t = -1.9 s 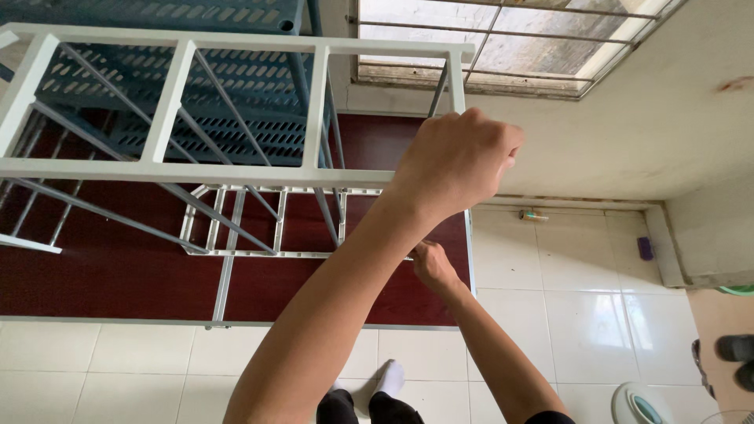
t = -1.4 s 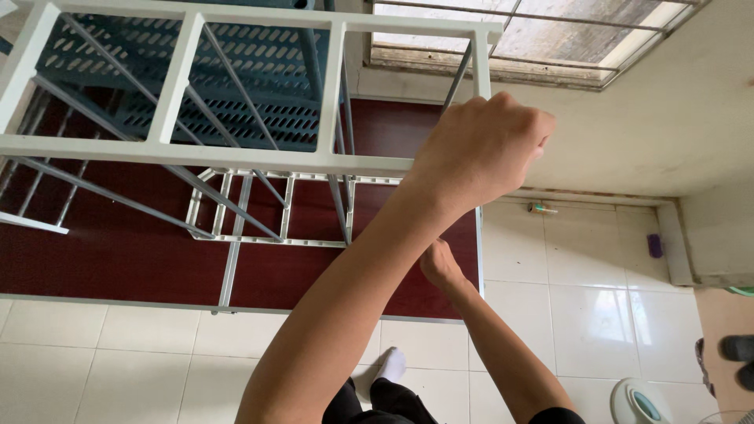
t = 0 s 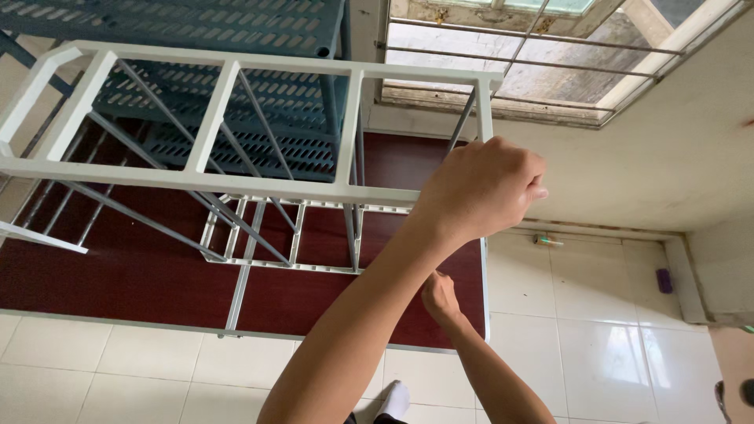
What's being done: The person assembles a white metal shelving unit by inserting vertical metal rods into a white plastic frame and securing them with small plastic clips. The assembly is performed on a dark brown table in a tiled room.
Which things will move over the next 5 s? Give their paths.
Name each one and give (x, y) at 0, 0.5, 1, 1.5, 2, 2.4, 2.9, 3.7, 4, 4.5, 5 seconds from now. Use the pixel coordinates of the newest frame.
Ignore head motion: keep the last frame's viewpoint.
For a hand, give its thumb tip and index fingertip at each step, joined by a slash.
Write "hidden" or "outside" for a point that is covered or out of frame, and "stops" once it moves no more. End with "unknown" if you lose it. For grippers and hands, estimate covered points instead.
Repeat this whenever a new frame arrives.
white shelf rack with metal rods: (271, 173) (281, 173) (279, 170) (275, 173) (267, 190) (272, 204) (272, 204) (249, 226) (249, 242) (245, 339) outside
silver metal rod: (454, 139) (455, 135) (453, 137) (455, 142) (461, 142) (462, 164) (462, 164) (468, 175) (483, 168) (495, 208) (466, 281)
left hand: (544, 192)/(523, 191) (539, 195)/(515, 197) (534, 196)/(512, 198) (538, 198)/(520, 195) (542, 193)/(523, 188) (485, 252)/(485, 251) (370, 257)/(361, 239) (359, 203)/(342, 227) (369, 226)/(348, 256) (298, 252)/(258, 202) (231, 301)/(202, 250)
right hand: (431, 274)/(424, 274) (418, 275)/(415, 270) (420, 277)/(418, 275) (422, 277)/(423, 280) (449, 277)/(438, 260) (454, 261)/(449, 251) (512, 214)/(487, 208) (494, 195)/(491, 198) (509, 210)/(504, 204) (537, 282)/(540, 235) (497, 330)/(529, 299)

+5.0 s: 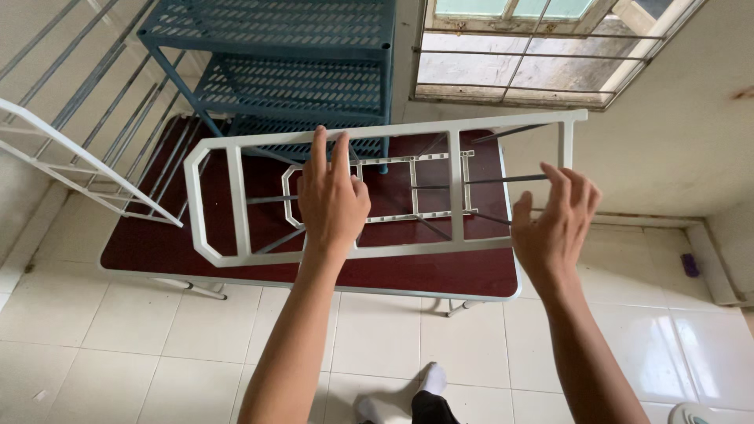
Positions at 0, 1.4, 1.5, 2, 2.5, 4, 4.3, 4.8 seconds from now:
white shelf rack with metal rods: (379, 188) (367, 253) (369, 251) (378, 233) (391, 216) (407, 190) stops
silver metal rod: (509, 132) (491, 235) (493, 237) (493, 227) (498, 219) (498, 228) stops
left hand: (350, 176)/(340, 132) (346, 303)/(348, 274) (348, 291)/(342, 265) (355, 285)/(350, 265) (377, 247)/(370, 224) (480, 154)/(489, 141) (478, 156)/(490, 148) (476, 156)/(489, 150)
right hand: (529, 193)/(550, 159) (426, 297)/(427, 300) (424, 301)/(425, 302) (422, 301)/(424, 299) (444, 262)/(444, 257) (496, 162)/(490, 172) stops

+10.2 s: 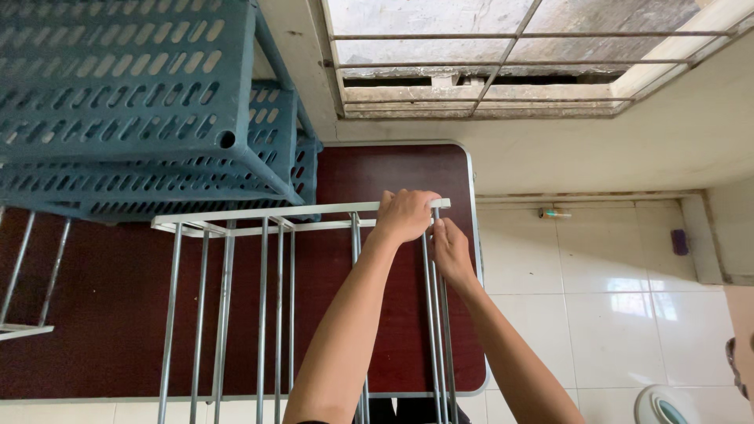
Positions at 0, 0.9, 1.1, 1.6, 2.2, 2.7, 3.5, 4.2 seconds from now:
white shelf rack with metal rods: (309, 322) (305, 319) (302, 320) (302, 314) (297, 310) stops
silver metal rod: (447, 320) (448, 319) (445, 320) (444, 319) (438, 314) (439, 315) (441, 316) (439, 306)
left hand: (425, 203)/(439, 202) (433, 205)/(437, 203) (419, 229)/(426, 226) (413, 224)/(422, 213) (415, 224)/(418, 217) (414, 218)/(419, 214) (407, 221)/(407, 217) (398, 221)/(409, 208)
right hand: (440, 219)/(431, 235) (436, 230)/(438, 231) (427, 236)/(429, 238) (428, 234)/(422, 247) (425, 236)/(419, 248) (427, 237)/(418, 250) (414, 241)/(419, 240) (435, 228)/(429, 239)

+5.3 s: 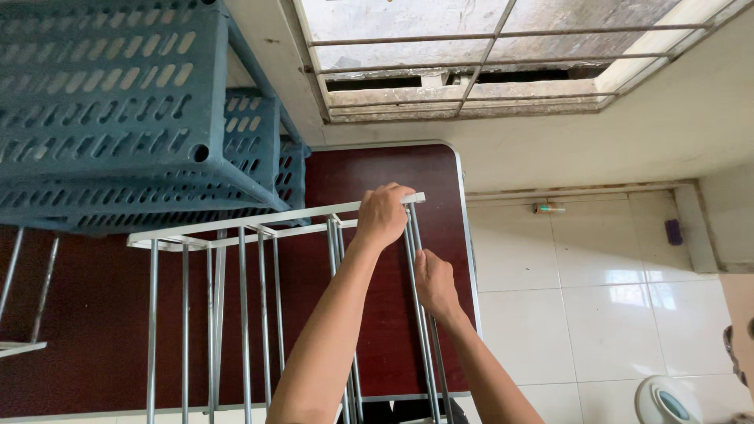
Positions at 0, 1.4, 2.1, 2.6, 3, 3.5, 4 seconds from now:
white shelf rack with metal rods: (292, 324) (282, 355) (299, 348) (306, 348) stops
silver metal rod: (432, 318) (428, 325) (438, 294) (446, 299) stops
left hand: (400, 201)/(412, 193) (420, 275)/(420, 283) (465, 361)/(459, 350) (471, 364)/(465, 365) stops
right hand: (419, 249)/(421, 271) (450, 361)/(449, 348) outside outside/(484, 423) outside/(483, 422) outside/(486, 423) outside

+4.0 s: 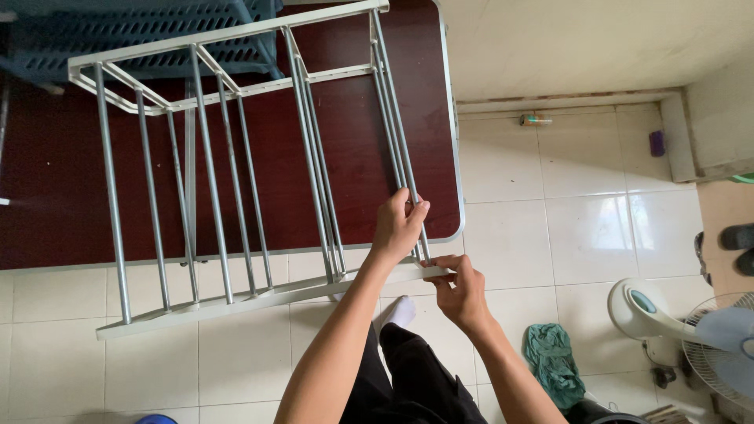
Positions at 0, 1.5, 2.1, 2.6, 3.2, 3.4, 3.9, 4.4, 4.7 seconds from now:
silver metal rod: (401, 134) (398, 134) (396, 133) (395, 137) (395, 129) (408, 124) (396, 129) (387, 124) (383, 119)
left hand: (426, 202)/(420, 207) (424, 202)/(418, 209) (426, 199)/(417, 208) (423, 200)/(416, 209) (425, 215)/(416, 216) (433, 219)/(421, 221) (431, 216)/(421, 220) (426, 213)/(415, 215) (402, 172)/(407, 184)
right hand: (435, 271)/(443, 263) (436, 271)/(444, 260) (431, 271)/(441, 257) (430, 270)/(438, 260) (431, 265)/(442, 257) (436, 265)/(441, 260) (434, 265)/(437, 259) (422, 267)/(430, 252) (420, 271)/(425, 254)

